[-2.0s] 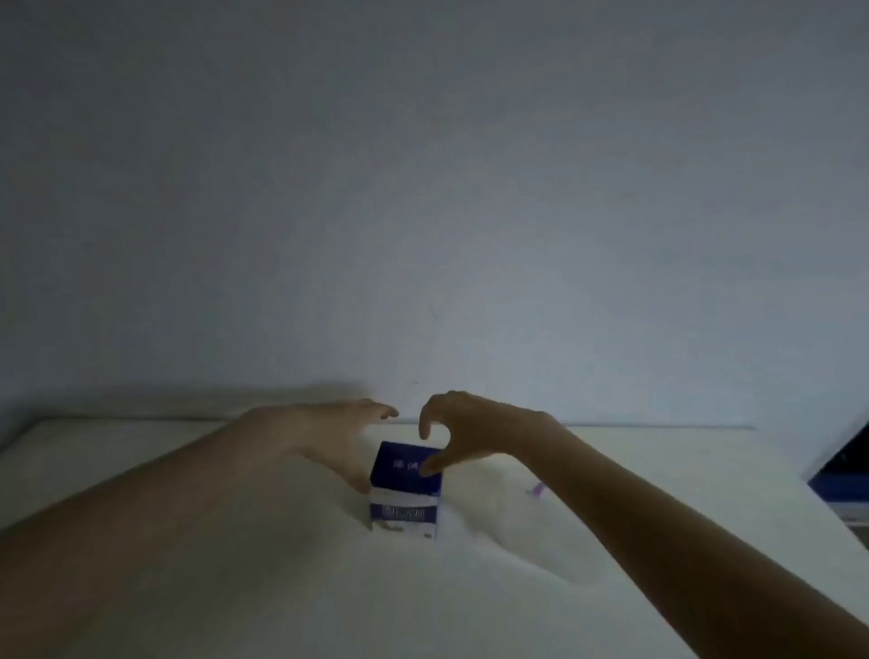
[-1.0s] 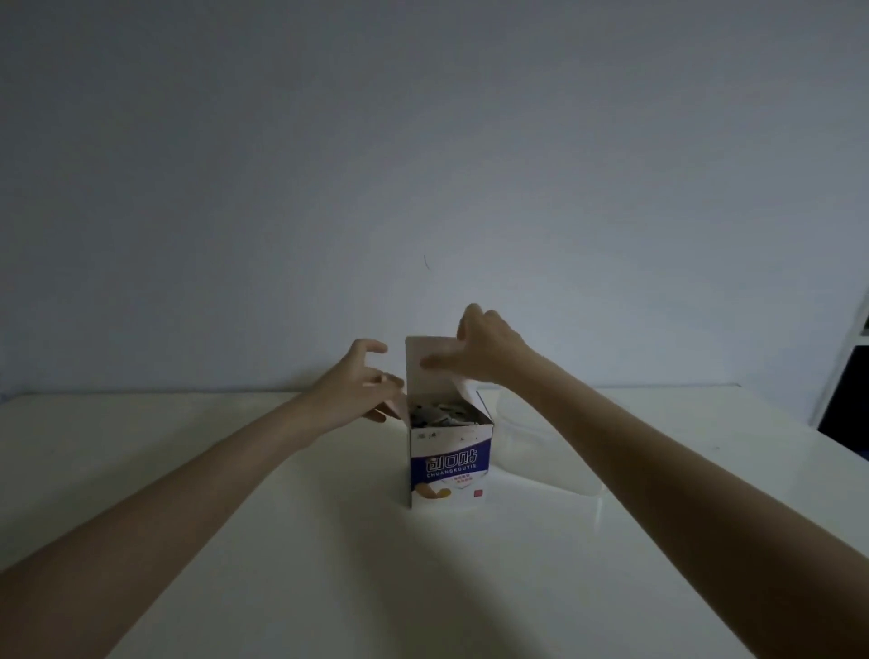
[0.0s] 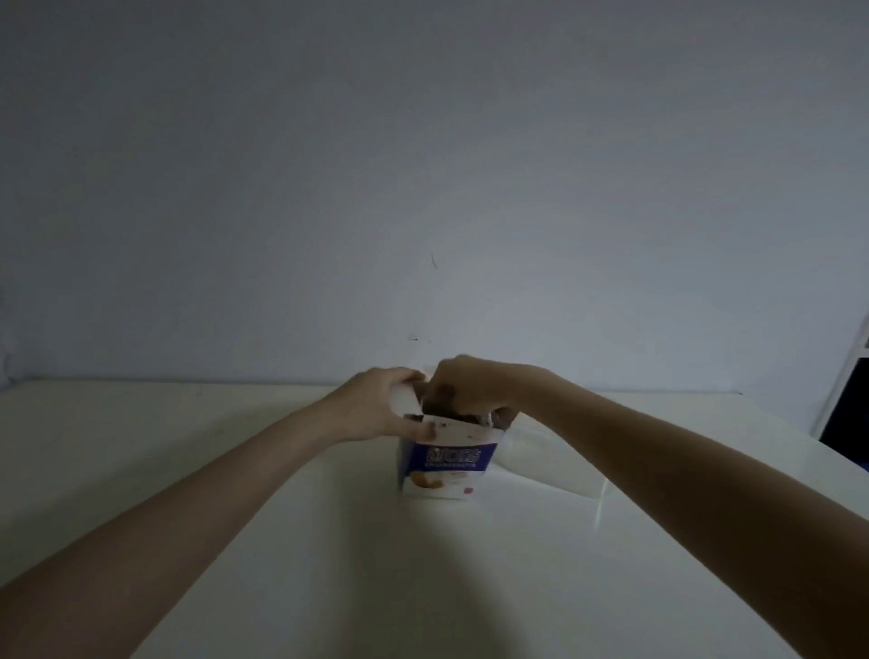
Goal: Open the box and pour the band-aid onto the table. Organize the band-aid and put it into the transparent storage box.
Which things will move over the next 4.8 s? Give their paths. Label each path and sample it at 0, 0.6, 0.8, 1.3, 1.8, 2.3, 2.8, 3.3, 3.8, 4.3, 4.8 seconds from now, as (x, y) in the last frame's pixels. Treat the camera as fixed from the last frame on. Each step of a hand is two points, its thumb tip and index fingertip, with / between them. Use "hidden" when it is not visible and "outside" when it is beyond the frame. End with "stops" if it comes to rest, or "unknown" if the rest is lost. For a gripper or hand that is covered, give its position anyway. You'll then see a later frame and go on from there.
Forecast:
blue and white band-aid carton: (447, 457) (373, 382) (393, 364) (433, 361) (417, 358) (384, 353) (410, 360) (380, 351) (384, 404) stops
clear lid with purple handle: (565, 399) (565, 399) (565, 399) (565, 399) (565, 399) (565, 399) (565, 399) (565, 399) (573, 400) (581, 402) (585, 386)
large bunch of band-aids: (459, 413) (493, 377) (473, 471) (447, 513) stops
left hand: (440, 433)/(427, 378) (382, 376)/(358, 314) (398, 369)/(370, 300) (401, 413)/(413, 327) (386, 398)/(405, 320) (354, 406)/(360, 321) (378, 415)/(396, 328) (364, 387)/(343, 316) (443, 363)/(432, 319) (545, 440)/(531, 367) (545, 440)/(525, 373)
right hand: (430, 408)/(429, 416) (499, 353)/(491, 348) (478, 442)/(475, 426) (414, 423)/(413, 354) (424, 395)/(406, 378) (426, 389)/(421, 369) (398, 400)/(386, 393) (423, 407)/(422, 391) (535, 442)/(532, 377) (582, 436)/(559, 390) (610, 387)/(644, 354)

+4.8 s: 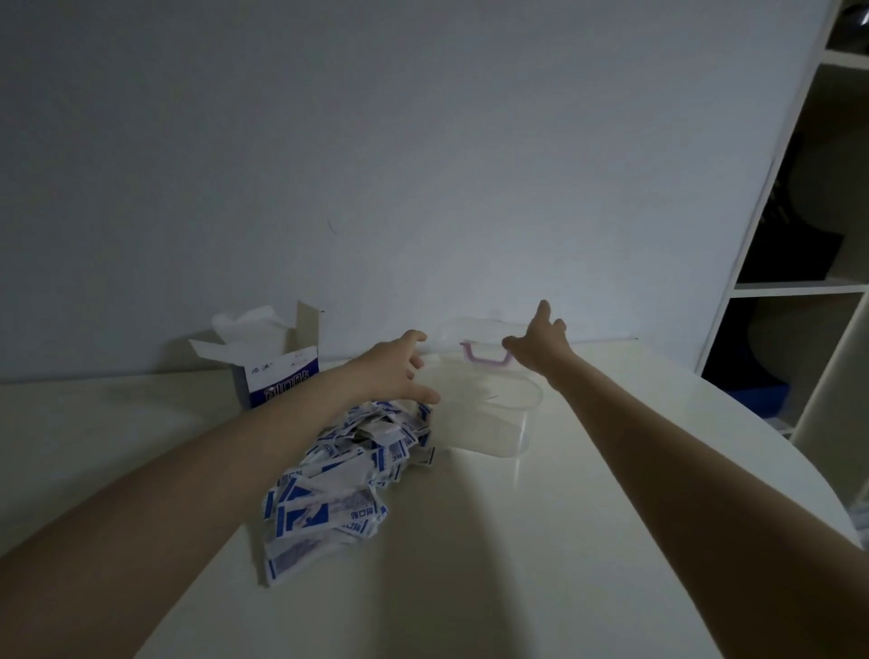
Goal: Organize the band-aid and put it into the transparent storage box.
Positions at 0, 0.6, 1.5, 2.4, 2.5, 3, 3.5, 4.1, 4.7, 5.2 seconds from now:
clear lid with purple handle: (489, 342) (482, 369) stops
large bunch of band-aids: (342, 481) (346, 486) (341, 460) stops
small stack of band-aids: hidden hidden (380, 437) (402, 428) (405, 425) (412, 423) (390, 395) (410, 377) (423, 397) (419, 427)
left hand: (444, 398)/(428, 335) (323, 535)/(337, 467) (351, 461)/(339, 442) (350, 459)/(349, 422) (359, 461)/(367, 421) (348, 430)/(322, 431) (367, 404)/(363, 398) (342, 392)/(360, 383) (399, 418)/(399, 392) (417, 445)/(416, 442)
right hand: (509, 341)/(541, 307) (350, 492)/(348, 464) (363, 418)/(380, 418) (412, 436)/(404, 429) (409, 420)/(405, 404) (423, 418)/(423, 430) (391, 387)/(377, 382) (407, 362)/(418, 346) (417, 388)/(418, 388) (426, 426)/(427, 417)

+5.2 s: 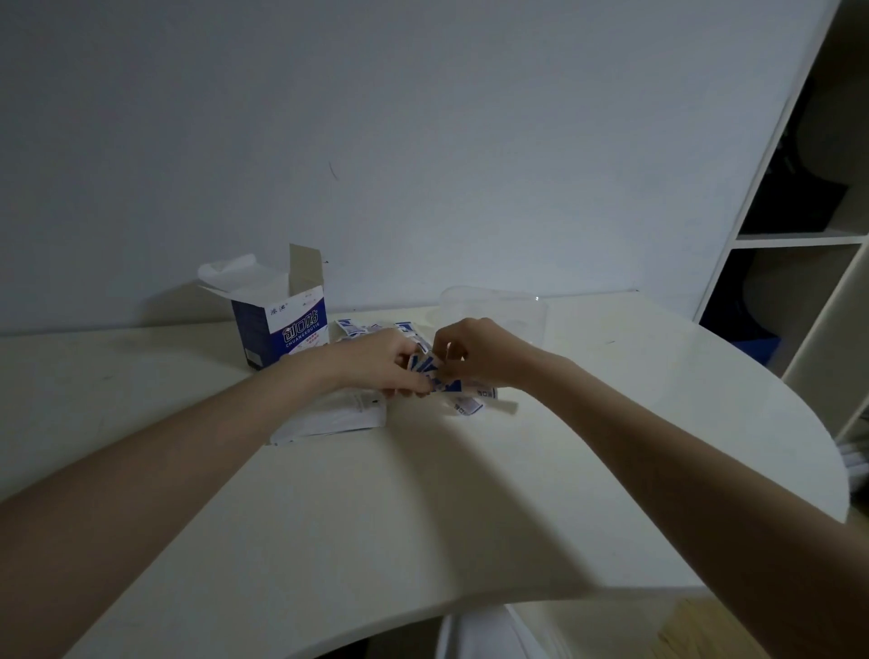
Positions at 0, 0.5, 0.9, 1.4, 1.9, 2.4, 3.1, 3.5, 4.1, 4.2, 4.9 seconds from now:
small stack of band-aids: (432, 368) (417, 363) (411, 369) (433, 337) (432, 364) (443, 390) (406, 377) (409, 339) (451, 330) stops
left hand: (431, 385)/(429, 382) (394, 355)/(389, 369) (389, 363)/(384, 345) (409, 348)/(417, 350) (427, 370)/(432, 373) (425, 389)/(428, 400) (329, 377)/(305, 371) (347, 323)/(342, 331) (414, 335)/(415, 308) (411, 337)/(411, 317) (382, 321)/(394, 317)
right hand: (438, 367)/(438, 360) (446, 277)/(440, 290) (452, 435)/(437, 409) (440, 325)/(443, 326) (438, 369)/(436, 340) (456, 394)/(454, 385) (392, 352)/(396, 375) (407, 329)/(402, 336) (421, 343)/(423, 348) (430, 334)/(428, 343) (444, 316)/(460, 305)

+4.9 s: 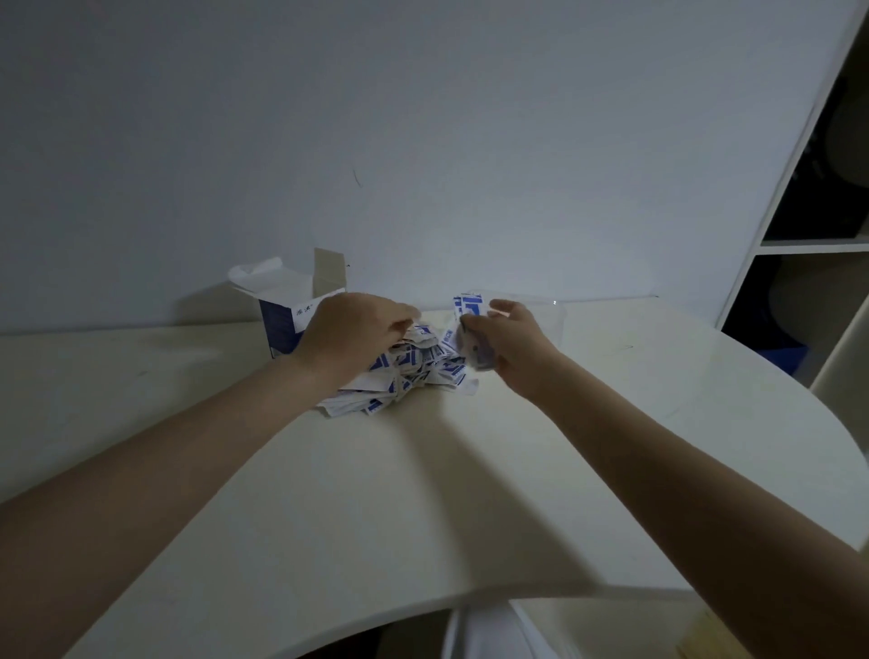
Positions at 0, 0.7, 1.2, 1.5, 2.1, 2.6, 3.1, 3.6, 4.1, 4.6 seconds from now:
small stack of band-aids: (472, 330) (466, 331) (459, 382) (484, 397) (469, 395) (528, 271) (527, 328) (533, 342) stops
left hand: (403, 322)/(414, 319) (407, 339)/(434, 325) (455, 392)/(456, 372) (454, 386)/(454, 390) (440, 383)/(457, 392) (480, 310)/(492, 278) (516, 324)/(516, 317) (516, 334)/(513, 321) (529, 331)/(519, 319) (426, 354)/(428, 333)
right hand: (463, 319)/(478, 309) (456, 317)/(449, 321) (464, 399)/(466, 386) (507, 421)/(503, 399) (490, 385)/(483, 391) (533, 265)/(526, 260) (534, 326)/(514, 327) (538, 329)/(542, 333) (557, 323)/(557, 326) (447, 359)/(484, 356)

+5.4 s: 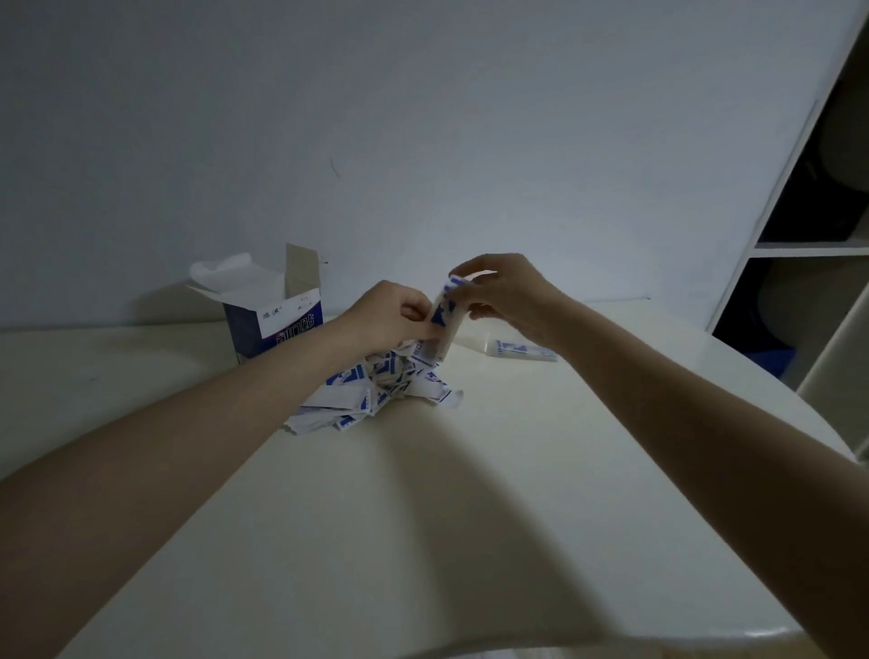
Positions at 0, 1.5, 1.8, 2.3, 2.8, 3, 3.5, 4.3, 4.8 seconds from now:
small stack of band-aids: (444, 319) (403, 336) (461, 360) (443, 363) (477, 354) (492, 353) (462, 354) (470, 348) (493, 373)
left hand: (445, 333)/(442, 326) (399, 346)/(401, 341) (416, 411)/(429, 371) (401, 368)/(399, 359) (448, 355)/(434, 344) (439, 362)/(439, 342) (443, 333)/(441, 346) (452, 358)/(450, 351) (476, 388)/(466, 371)
right hand: (448, 298)/(446, 286) (400, 336)/(397, 341) (458, 368)/(459, 356) (435, 367)/(435, 361) (468, 358)/(461, 352) (484, 357)/(474, 351) (452, 354)/(444, 351) (461, 355)/(456, 351) (500, 371)/(502, 377)

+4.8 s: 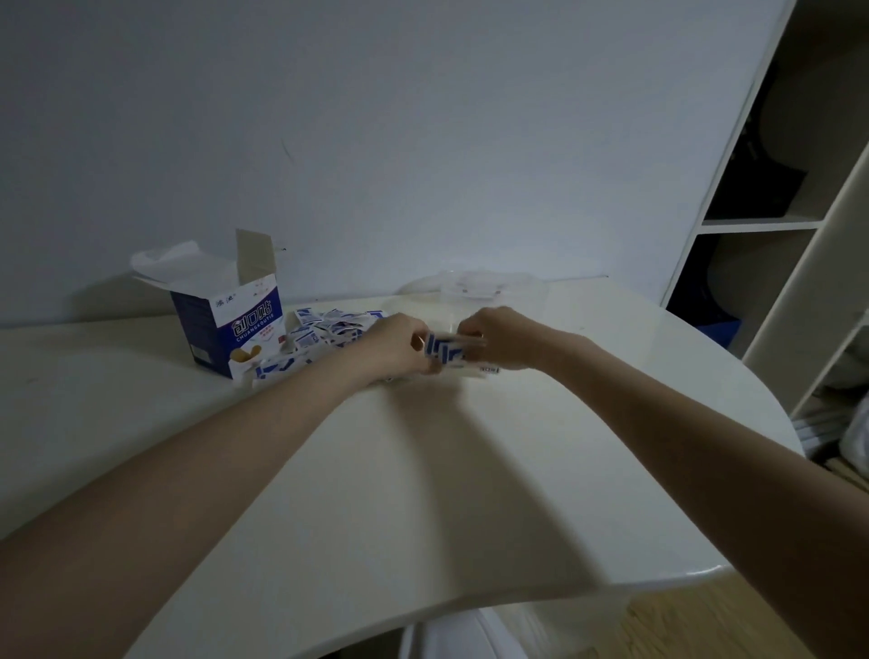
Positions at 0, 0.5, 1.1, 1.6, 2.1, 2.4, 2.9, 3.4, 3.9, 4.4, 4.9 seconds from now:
small stack of band-aids: (456, 352) (461, 368) (465, 366) (493, 245) (492, 303) (491, 311) (493, 313) (493, 318) (493, 318) (493, 318) hidden
few wrapped band-aids: hidden hidden hidden hidden hidden hidden hidden hidden hidden (330, 354) (360, 347)
left hand: (441, 368)/(431, 352) (429, 370)/(434, 372) (423, 360)/(437, 357) (461, 237)/(456, 222) (466, 284)/(465, 291) (475, 303)/(465, 314) (487, 295)/(471, 297) (480, 285)/(470, 291) (366, 350)/(344, 335) (338, 383)/(338, 352) (361, 323)/(356, 328)
right hand: (464, 350)/(466, 356) (504, 384)/(497, 381) (506, 367)/(492, 366) (521, 237)/(514, 241) (503, 293)/(507, 288) (520, 299)/(521, 288) (512, 306)/(509, 303) (509, 281)/(517, 287) (378, 323)/(398, 328) (345, 370)/(340, 345) (416, 295)/(414, 308)

